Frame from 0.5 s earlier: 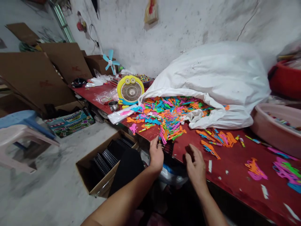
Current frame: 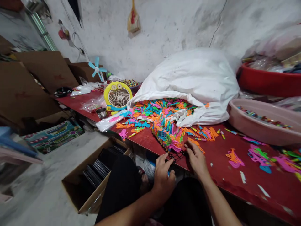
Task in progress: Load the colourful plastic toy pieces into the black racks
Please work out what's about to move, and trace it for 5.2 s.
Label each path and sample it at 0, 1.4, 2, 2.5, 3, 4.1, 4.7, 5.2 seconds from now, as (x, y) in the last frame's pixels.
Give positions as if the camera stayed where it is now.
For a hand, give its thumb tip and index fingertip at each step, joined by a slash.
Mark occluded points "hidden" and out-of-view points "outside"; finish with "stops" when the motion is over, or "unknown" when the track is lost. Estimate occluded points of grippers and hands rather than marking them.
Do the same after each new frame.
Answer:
black rack loaded with colourful toy pieces: (168, 141) (168, 139) (167, 138) (168, 138) (167, 137) (159, 134) (157, 137) (155, 138)
left hand: (172, 172)/(175, 160) (161, 171)/(167, 167) unknown
right hand: (187, 147)/(186, 139) (188, 146)/(188, 141) (187, 151)/(185, 146) (187, 151)/(184, 146) (185, 150)/(184, 144) (173, 144)/(168, 142) (166, 148)/(164, 147) (167, 153)/(162, 148)

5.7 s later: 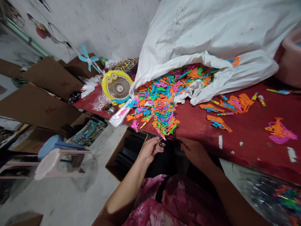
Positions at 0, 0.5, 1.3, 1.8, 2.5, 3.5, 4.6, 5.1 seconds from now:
black rack loaded with colourful toy pieces: (165, 124) (164, 124) (164, 123) (169, 122) (171, 119) (173, 113) (181, 111) (178, 114)
left hand: (162, 141)/(163, 139) (161, 140)/(161, 139) (161, 140)/(161, 139) (175, 140)/(177, 144) (196, 152)/(197, 153) (171, 119)/(170, 113) (176, 112)/(180, 110) (176, 114)/(178, 110)
right hand: (182, 143)/(175, 139) (184, 149)/(174, 140) (182, 147)/(175, 139) (188, 139)/(185, 130) (180, 134)/(185, 127) (183, 119)/(185, 114) (183, 119)/(188, 116) (182, 119)/(187, 116)

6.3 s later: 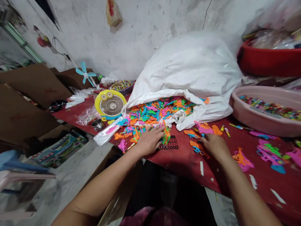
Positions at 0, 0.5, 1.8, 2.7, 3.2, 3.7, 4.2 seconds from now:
black rack loaded with colourful toy pieces: (165, 137) (165, 138) (166, 143) (160, 145) (159, 146) (157, 147) (154, 146)
orange plastic toy gun: hidden hidden hidden hidden (166, 139) (179, 134) (192, 132)
left hand: (161, 143)/(165, 136) (161, 143)/(165, 137) (160, 150)/(166, 146) (158, 152)/(164, 136) (158, 145)/(160, 137) (158, 144)/(160, 138) (151, 143)/(160, 136)
right hand: (199, 137)/(201, 140) (177, 146)/(176, 145) (207, 138)/(211, 142) (165, 146)/(161, 141) (165, 138)/(164, 141) (187, 127)/(182, 128) (161, 150)/(158, 144)

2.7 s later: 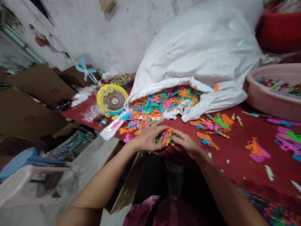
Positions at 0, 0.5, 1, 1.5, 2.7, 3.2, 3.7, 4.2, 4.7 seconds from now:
black rack loaded with colourful toy pieces: (165, 138) (164, 139) (162, 140) (159, 139) (162, 141) (167, 132) (165, 128) (165, 131) (167, 131)
orange plastic toy gun: hidden (171, 132) (185, 126) (200, 123) stops
left hand: (164, 145)/(169, 129) (163, 138)/(165, 130) (163, 137)/(165, 130) (155, 136)/(165, 128) (159, 135)/(166, 127) (161, 150)/(162, 147) (157, 144)/(161, 143) (164, 148)/(167, 144) (164, 150)/(167, 144)
right hand: (171, 138)/(166, 133) (171, 131)/(169, 134) (194, 117)/(189, 119) (167, 142)/(164, 137) (169, 139)/(168, 141) (172, 141)/(175, 143) (172, 138)/(173, 134) (173, 140)/(175, 136) (172, 138)/(177, 132)

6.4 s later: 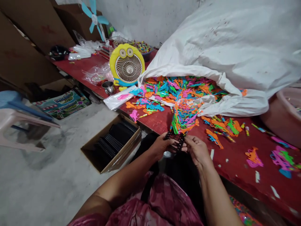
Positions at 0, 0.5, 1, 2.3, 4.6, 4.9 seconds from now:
left hand: (177, 142)/(176, 136) (169, 132)/(175, 139) (169, 134)/(174, 138) (168, 139)/(168, 137) (166, 145)/(173, 141) (167, 147)/(172, 144)

